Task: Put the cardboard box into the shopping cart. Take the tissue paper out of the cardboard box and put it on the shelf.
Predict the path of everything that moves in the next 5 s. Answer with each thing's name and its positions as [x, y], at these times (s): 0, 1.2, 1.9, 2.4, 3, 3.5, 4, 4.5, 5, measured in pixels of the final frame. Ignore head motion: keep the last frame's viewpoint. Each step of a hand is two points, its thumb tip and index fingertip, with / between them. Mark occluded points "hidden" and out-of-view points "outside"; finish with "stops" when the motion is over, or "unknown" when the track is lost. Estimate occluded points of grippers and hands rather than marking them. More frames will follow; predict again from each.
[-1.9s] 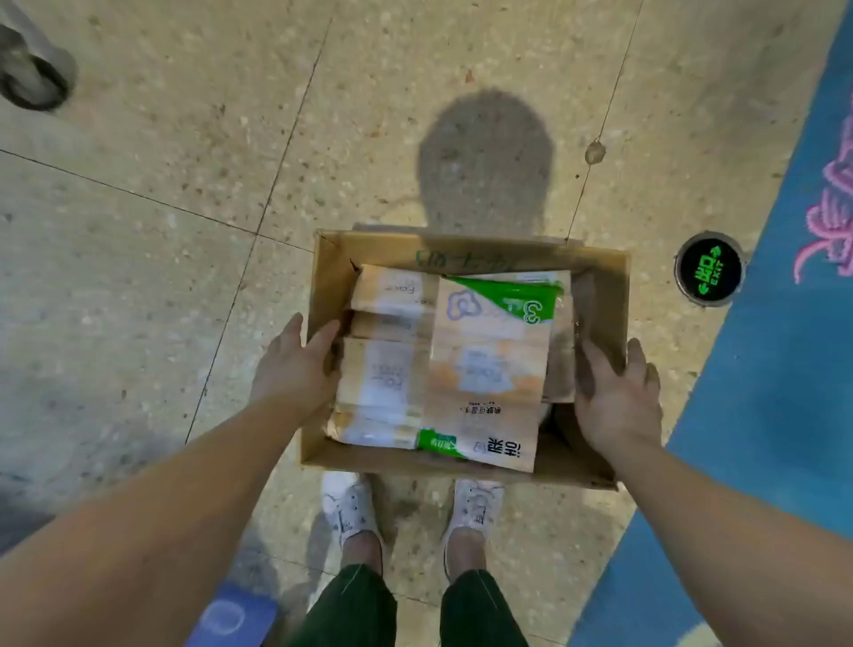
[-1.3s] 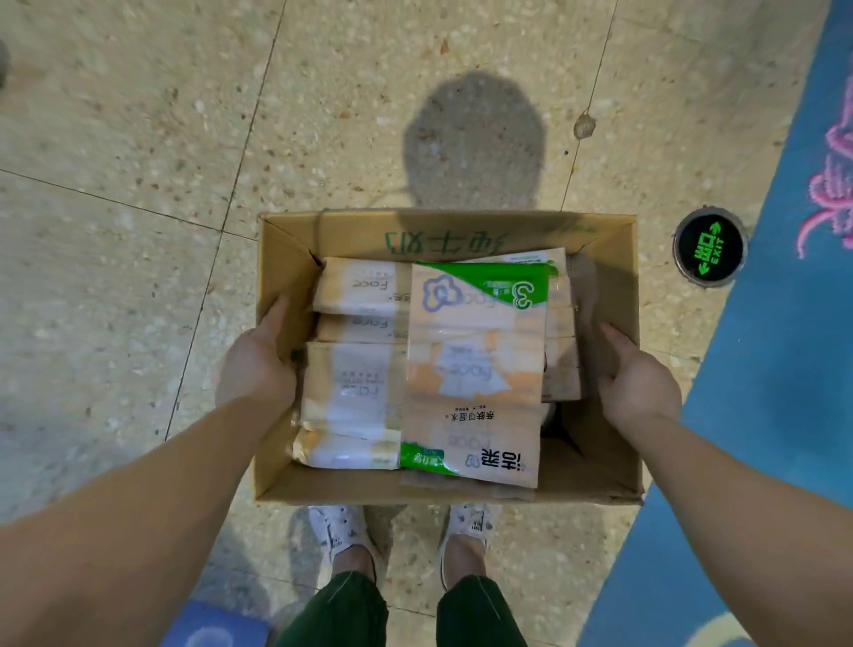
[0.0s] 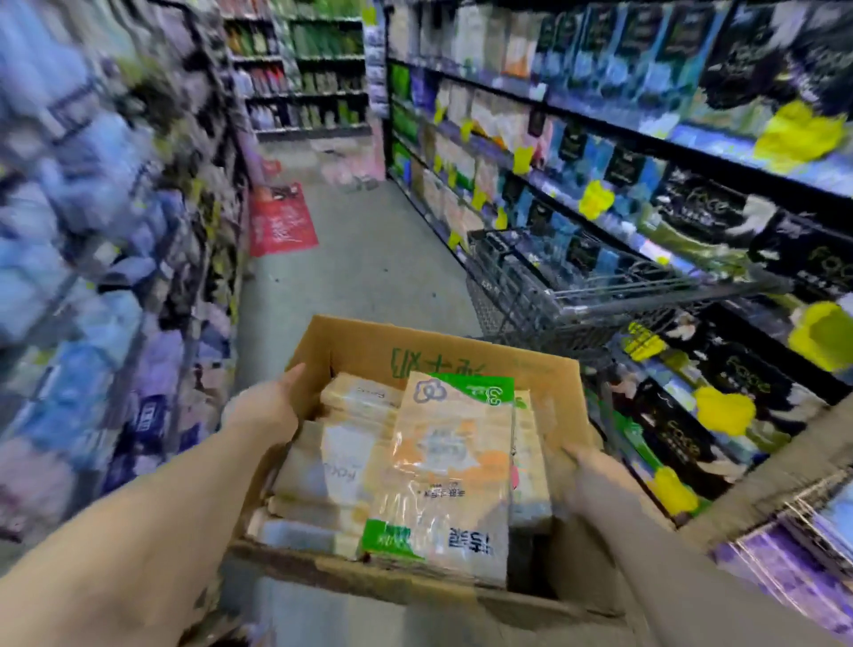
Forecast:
open cardboard box: [429, 460] [478, 155] [544, 209] [530, 257] [530, 257] [524, 265] [524, 265] hidden hidden
peach and green tissue multipack: [446, 470] [446, 470] [446, 470] [446, 470] [446, 470] [529, 276] [541, 216] [471, 117] [430, 67]
left hand: [279, 415]/[301, 358] [412, 115]/[429, 87] unknown
right hand: [558, 483]/[557, 457] [555, 158]/[559, 145] [584, 228]/[596, 236] [558, 288]/[570, 292] [559, 290]/[566, 301] [534, 276]/[541, 291] [552, 219]/[554, 235] [482, 120]/[489, 122] [439, 64]/[447, 66]

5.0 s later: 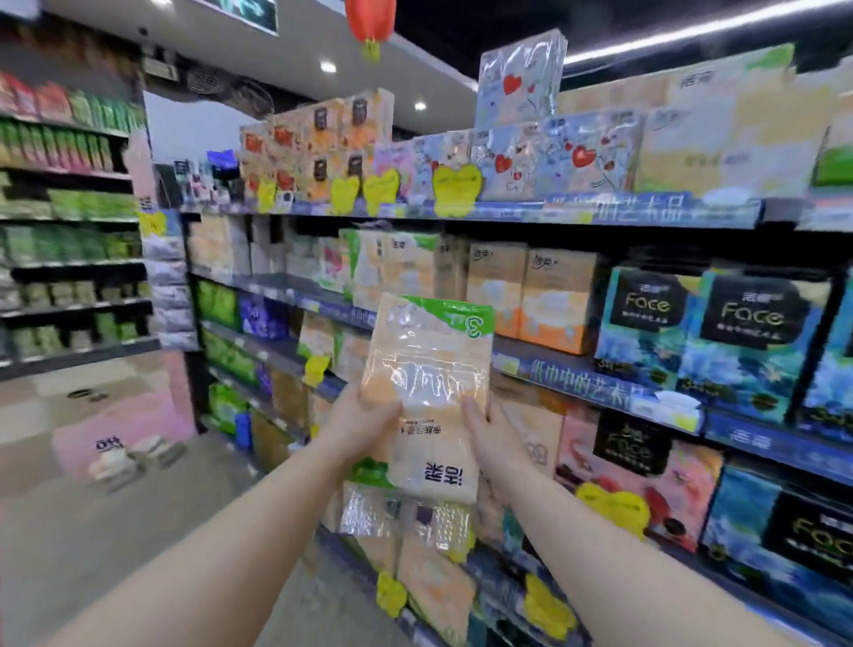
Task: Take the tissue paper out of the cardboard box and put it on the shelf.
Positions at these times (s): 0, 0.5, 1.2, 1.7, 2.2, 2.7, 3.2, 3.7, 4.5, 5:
peach and green tissue multipack: [426, 396] [366, 316] [271, 296] [272, 253] [278, 251] [286, 264] [299, 267] [286, 237] [331, 262] [330, 261]
left hand: [401, 403]/[381, 389] [353, 333]/[335, 323] [270, 310]/[261, 304] [273, 270]/[269, 263] [297, 271]/[303, 275] [303, 283]/[304, 285] [312, 272]/[321, 246] [298, 256]/[292, 246] [328, 273]/[336, 263] [329, 298]/[336, 280]
right hand: [466, 394]/[469, 383] [393, 322]/[403, 321] [300, 305]/[305, 300] [290, 268]/[305, 254] [294, 249]/[296, 229] [316, 260]/[317, 246] [306, 305]/[308, 311] [299, 252]/[314, 237] [338, 290]/[348, 274] [340, 304]/[358, 294]

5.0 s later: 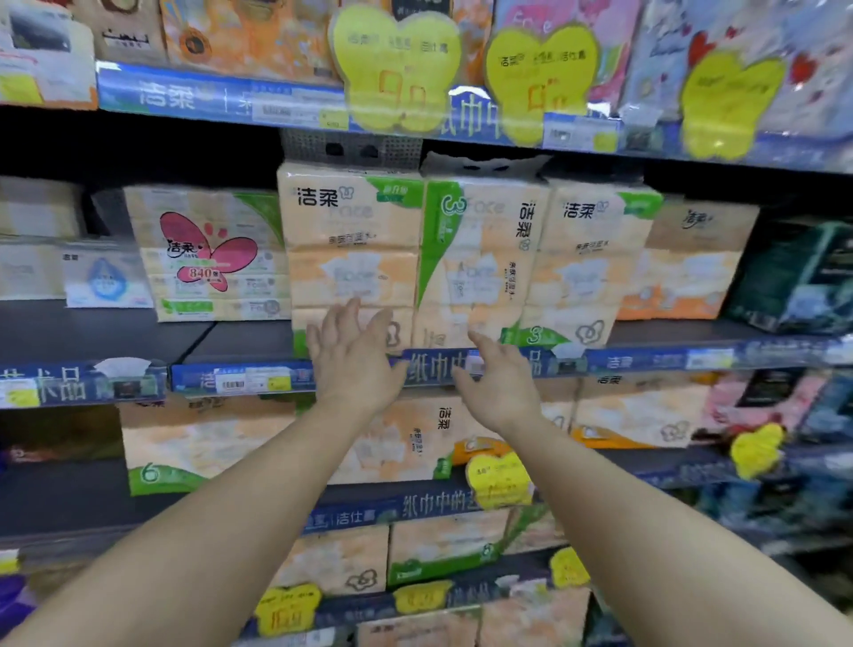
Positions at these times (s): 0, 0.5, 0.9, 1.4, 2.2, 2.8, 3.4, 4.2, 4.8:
left hand: [408, 356]/[385, 305] outside outside outside outside outside outside outside outside
right hand: [455, 361]/[473, 324] outside outside outside outside outside outside outside outside

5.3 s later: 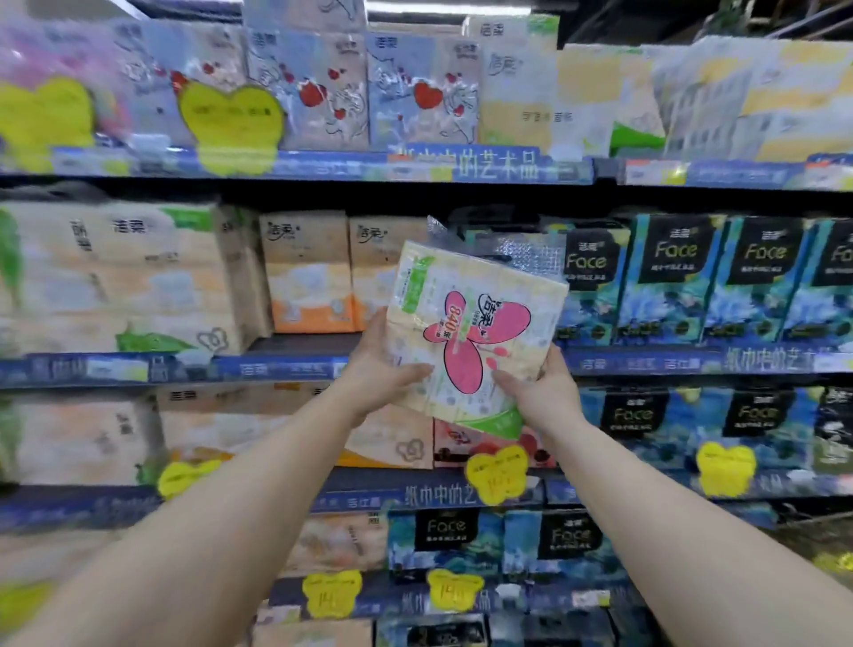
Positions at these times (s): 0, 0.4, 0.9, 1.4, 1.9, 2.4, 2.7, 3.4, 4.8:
pink butterfly tissue multipack: [473, 336] [317, 335] [248, 335] outside outside outside outside outside outside
left hand: [432, 367]/[399, 313] [258, 359]/[226, 310] [198, 365]/[144, 327] outside outside outside outside outside outside
right hand: [494, 371]/[523, 343] [324, 357]/[361, 329] [261, 351]/[303, 314] outside outside outside outside outside outside

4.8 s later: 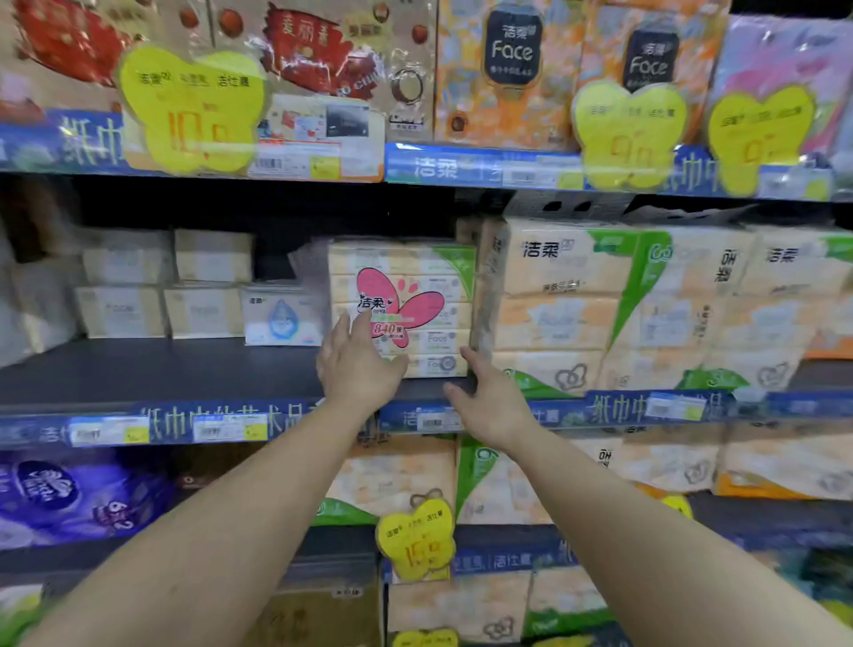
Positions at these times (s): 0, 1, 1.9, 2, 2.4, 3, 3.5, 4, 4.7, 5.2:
left hand: [404, 351]/[363, 308] outside outside outside outside outside outside outside outside outside
right hand: [445, 382]/[463, 343] outside outside outside outside outside outside outside outside outside

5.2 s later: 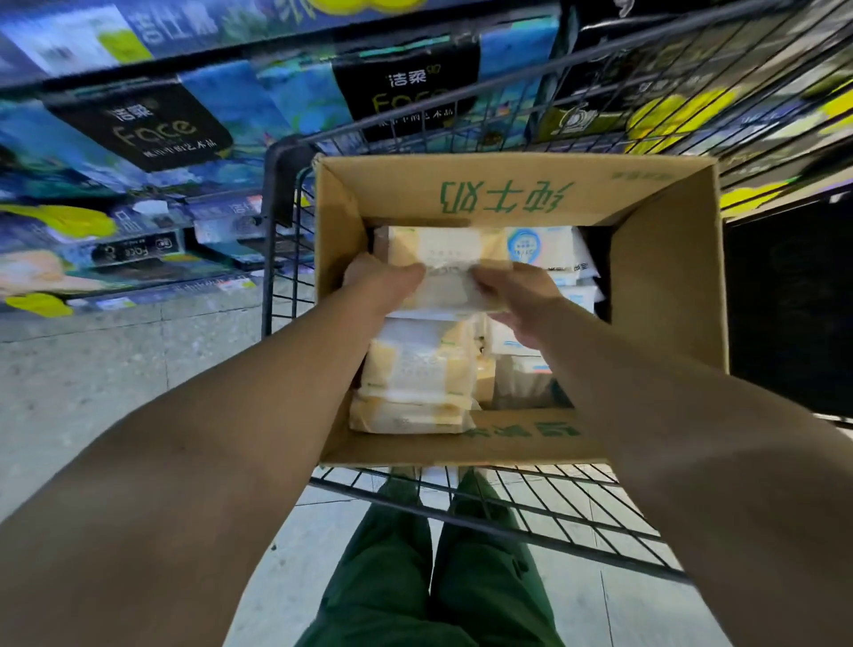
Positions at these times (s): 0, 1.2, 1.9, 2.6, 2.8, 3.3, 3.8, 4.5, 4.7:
small cream and white tissue packs: [446, 264] outside hidden hidden hidden hidden outside hidden hidden
right hand: [468, 271]/[479, 272] outside unknown

